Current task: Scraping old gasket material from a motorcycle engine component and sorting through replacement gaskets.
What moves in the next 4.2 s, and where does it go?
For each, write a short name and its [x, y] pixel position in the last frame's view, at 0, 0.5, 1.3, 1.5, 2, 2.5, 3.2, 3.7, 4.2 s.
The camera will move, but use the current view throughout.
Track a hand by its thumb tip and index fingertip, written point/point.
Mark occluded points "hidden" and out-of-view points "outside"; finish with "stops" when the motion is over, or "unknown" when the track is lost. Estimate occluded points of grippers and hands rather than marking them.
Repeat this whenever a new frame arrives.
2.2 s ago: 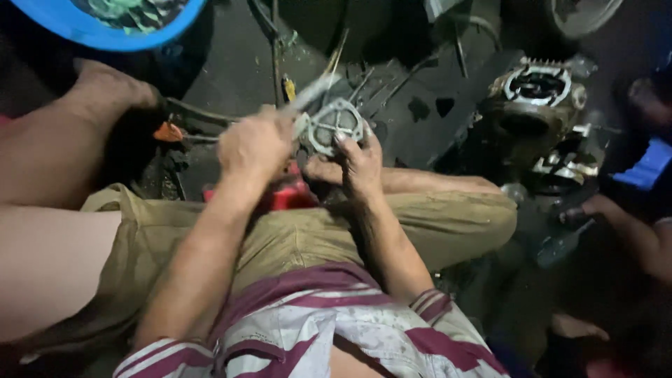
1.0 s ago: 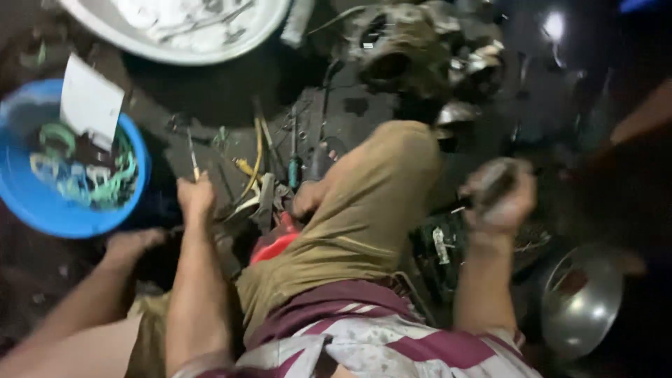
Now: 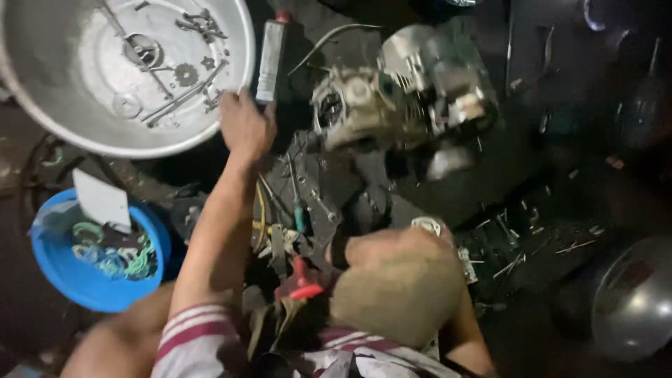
finned metal engine cover: [425, 227] [408, 229] [305, 163] [286, 163] [274, 157] [277, 154] [280, 159] [335, 167] [347, 173]
grey plastic bottle with red cap: [272, 61] [266, 25] [224, 117] [200, 184] [201, 170] [202, 168] [209, 165] [272, 77] [286, 64]
left hand: [269, 105]/[244, 90] [267, 52]/[259, 36] [219, 152]/[204, 109] [217, 190]/[225, 165] [233, 173]/[229, 160] [230, 169]/[230, 150] [243, 170]/[240, 153] [281, 107]/[252, 90] [59, 293]/[58, 279]
right hand: [427, 204]/[435, 193] [408, 232]/[406, 213] [306, 161]/[304, 163] [275, 171]/[283, 152] [273, 163]/[265, 143] [276, 149]/[276, 150] [273, 155]/[271, 145] [333, 168]/[336, 167] [347, 175]/[353, 159]

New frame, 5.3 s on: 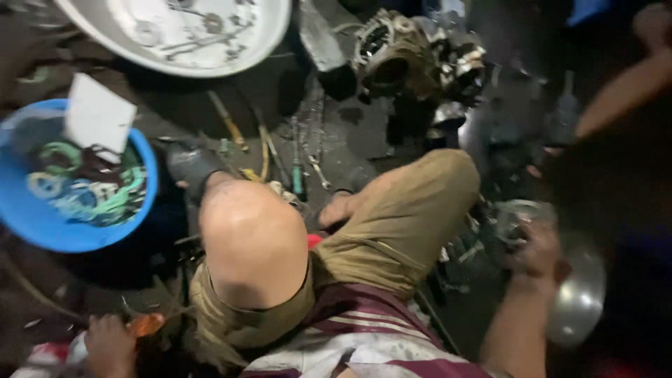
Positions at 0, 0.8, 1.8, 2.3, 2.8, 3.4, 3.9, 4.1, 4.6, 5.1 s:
finned metal engine cover: [512, 227] outside outside outside outside outside outside outside outside outside
orange air blow gun with long nozzle: [145, 324] [127, 95] [176, 13] [181, 2] [171, 2] [178, 8] [179, 4] [178, 3] outside [142, 22]
left hand: [121, 319]/[117, 309] [107, 129]/[90, 71] [177, 31]/outside [171, 18]/outside [174, 20]/outside [181, 28]/outside [181, 34]/outside [183, 25]/outside [170, 21]/outside [163, 49]/[131, 2]
right hand: [513, 221]/[510, 212] outside outside outside outside outside outside outside outside outside

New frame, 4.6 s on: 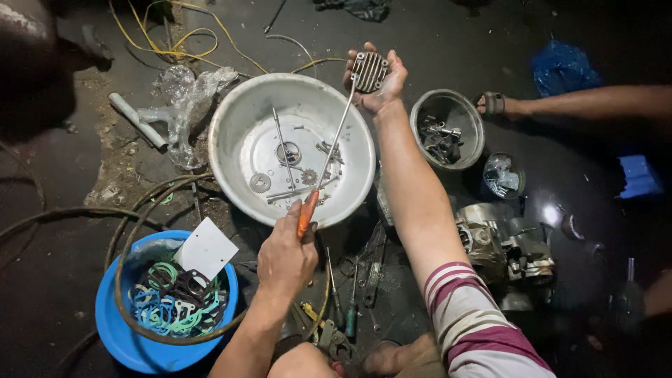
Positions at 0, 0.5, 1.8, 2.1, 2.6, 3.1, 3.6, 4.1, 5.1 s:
finned metal engine cover: [369, 71] [336, 79] [318, 147] [365, 240] [369, 269] [367, 281] [356, 280] [343, 276] [337, 272]
orange air blow gun with long nozzle: [308, 210] [326, 221] hidden outside [220, 372] [165, 366] stops
white card sheet: [206, 250] [206, 250] [206, 250] [206, 250] [206, 250] [206, 250] [206, 250] [201, 226] [163, 294]
bunch of assorted colored gaskets: [176, 300] [176, 300] [176, 300] [176, 300] [176, 300] [176, 300] [178, 292] [165, 285] [179, 255]
left hand: [310, 230]/[300, 201] [293, 238]/[282, 207] unknown
right hand: [387, 50]/[365, 44] [358, 51]/[335, 51] [324, 138]/[327, 132] [358, 250]/[360, 237] [357, 270]/[364, 274] [354, 263]/[361, 269] [351, 265]/[354, 270] [336, 263]/[338, 266] [330, 262]/[332, 267]

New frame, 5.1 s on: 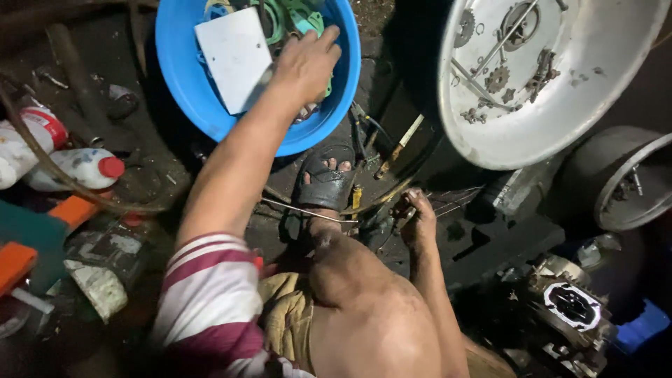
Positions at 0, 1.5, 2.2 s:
finned metal engine cover: [405, 209] [320, 161] [285, 164]
bunch of assorted colored gaskets: [294, 37] [221, 62] [261, 61]
left hand: [316, 74]/[331, 48] [208, 119]/[213, 86] [248, 59]/[259, 34]
right hand: [410, 195]/[404, 198] [321, 163]/[318, 134] [274, 133]/[268, 122]

